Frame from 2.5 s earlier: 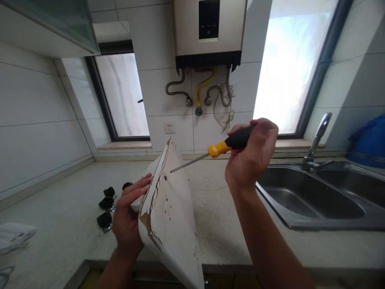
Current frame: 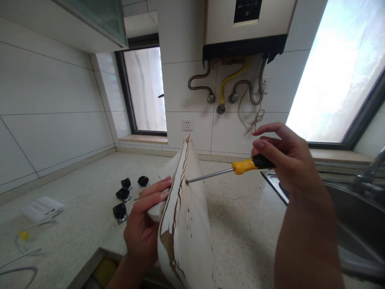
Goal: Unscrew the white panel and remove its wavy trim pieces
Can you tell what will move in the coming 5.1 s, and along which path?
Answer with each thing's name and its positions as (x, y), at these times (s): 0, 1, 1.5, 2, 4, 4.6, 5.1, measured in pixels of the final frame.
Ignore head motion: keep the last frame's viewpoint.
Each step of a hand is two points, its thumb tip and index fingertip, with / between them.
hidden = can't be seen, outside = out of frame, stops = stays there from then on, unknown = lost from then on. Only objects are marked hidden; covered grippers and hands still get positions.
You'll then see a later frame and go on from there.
yellow and black screwdriver: (244, 166) (244, 157) (246, 158) (243, 157) (289, 257) (270, 237) (270, 241)
large chipped white panel: (189, 214) (188, 210) (189, 209) (187, 210) (185, 230) stops
short white wavy trim piece: (162, 191) (126, 188) (116, 192) (111, 204) (119, 206) (138, 201) (148, 197)
long white wavy trim piece: hidden hidden (182, 248) (181, 251) (187, 236) stops
left hand: (170, 209)/(166, 197) (174, 208)/(168, 196) (173, 208)/(166, 195) (171, 204)/(167, 192) (155, 223)/(168, 206) (149, 214)/(161, 202) (169, 215)/(170, 203)
right hand: (254, 141)/(255, 137) (271, 127)/(258, 136) (280, 132)/(266, 131) (275, 138)/(262, 126) (312, 251)/(316, 257) (290, 242)/(299, 245) (287, 245)/(298, 250)

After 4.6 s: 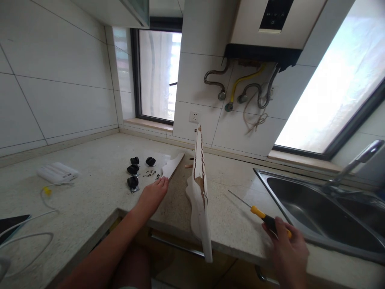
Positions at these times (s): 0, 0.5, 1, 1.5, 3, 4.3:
yellow and black screwdriver: (259, 213) (259, 214) (258, 215) (259, 214) (268, 212) (243, 176)
large chipped white panel: (202, 193) (202, 193) (202, 193) (202, 193) (202, 193) (209, 197)
short white wavy trim piece: (170, 168) (175, 168) (178, 162) stops
long white wavy trim piece: (193, 205) (193, 205) (193, 205) (193, 205) (193, 205) (199, 229)
left hand: (159, 189)/(168, 181) (174, 192)/(175, 183) unknown
right hand: (274, 214)/(278, 220) (272, 214)/(278, 222) (273, 215)/(278, 223) (280, 218)/(275, 219) (292, 221)/(283, 221) (219, 156)/(220, 157)

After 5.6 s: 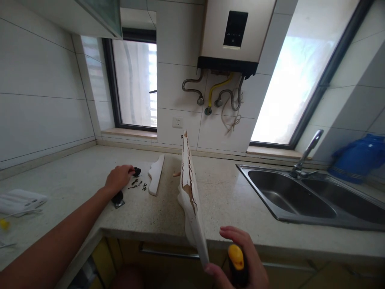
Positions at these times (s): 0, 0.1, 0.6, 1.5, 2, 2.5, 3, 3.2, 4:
yellow and black screwdriver: (237, 263) (224, 260) (266, 250) (322, 196) (298, 184) (287, 168) (199, 159) (197, 155) (199, 156)
large chipped white panel: (192, 201) (192, 198) (220, 191) (224, 176) (222, 176) (212, 172) (213, 173) (212, 173) (216, 174)
long white wavy trim piece: (186, 218) (186, 216) (201, 205) (219, 201) (218, 201) (210, 200) (197, 201) stops
left hand: (139, 171)/(135, 170) (139, 165)/(136, 165) (149, 152)/(156, 154) (188, 152)/(182, 150) (187, 153)/(181, 150) (177, 166)/(168, 159) (193, 148)/(188, 155) (192, 151)/(186, 157) (145, 164)/(144, 161)
right hand: (210, 258)/(223, 233) (198, 256)/(214, 227) (247, 240)/(249, 228) (281, 191)/(303, 168) (275, 182)/(285, 170) (268, 169)/(272, 159) (185, 162)/(192, 151) (186, 156)/(196, 155) (185, 157)/(197, 156)

